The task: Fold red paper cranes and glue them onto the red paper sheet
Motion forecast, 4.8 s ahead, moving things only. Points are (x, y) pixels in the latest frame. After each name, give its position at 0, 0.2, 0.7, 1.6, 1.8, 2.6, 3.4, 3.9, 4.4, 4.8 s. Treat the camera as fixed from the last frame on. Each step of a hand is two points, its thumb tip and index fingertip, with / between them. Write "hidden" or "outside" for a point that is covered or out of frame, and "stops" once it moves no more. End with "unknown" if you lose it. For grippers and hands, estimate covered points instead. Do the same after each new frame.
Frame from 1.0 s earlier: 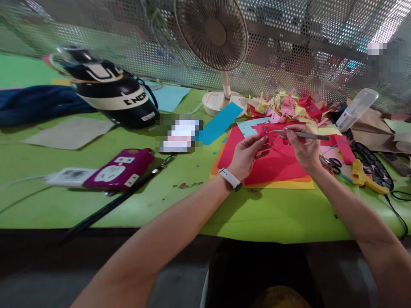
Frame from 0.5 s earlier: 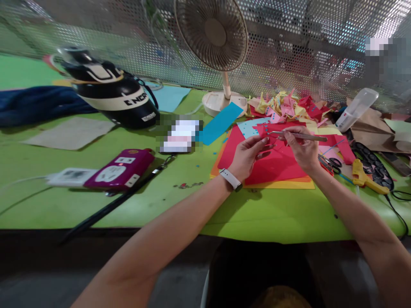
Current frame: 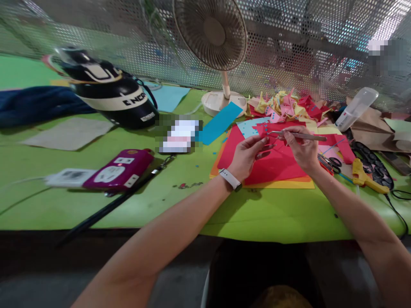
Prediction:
metal tweezers: (298, 135) (298, 135) (298, 135) (297, 136) (299, 135) (298, 135) (298, 135) (310, 128) (295, 144) (296, 143)
small red paper piece: (263, 132) (263, 132) (263, 132) (263, 132) (263, 132) (263, 132) (263, 132) (264, 132) (271, 131) (272, 131)
right hand: (284, 132)/(284, 132) (285, 132)/(284, 132) (284, 132)/(284, 133) (283, 132)/(283, 133) (285, 132)/(284, 132) (285, 131)/(285, 132) (285, 131)/(284, 133) (296, 125)/(291, 121) (279, 136)/(277, 130) (281, 135)/(279, 130)

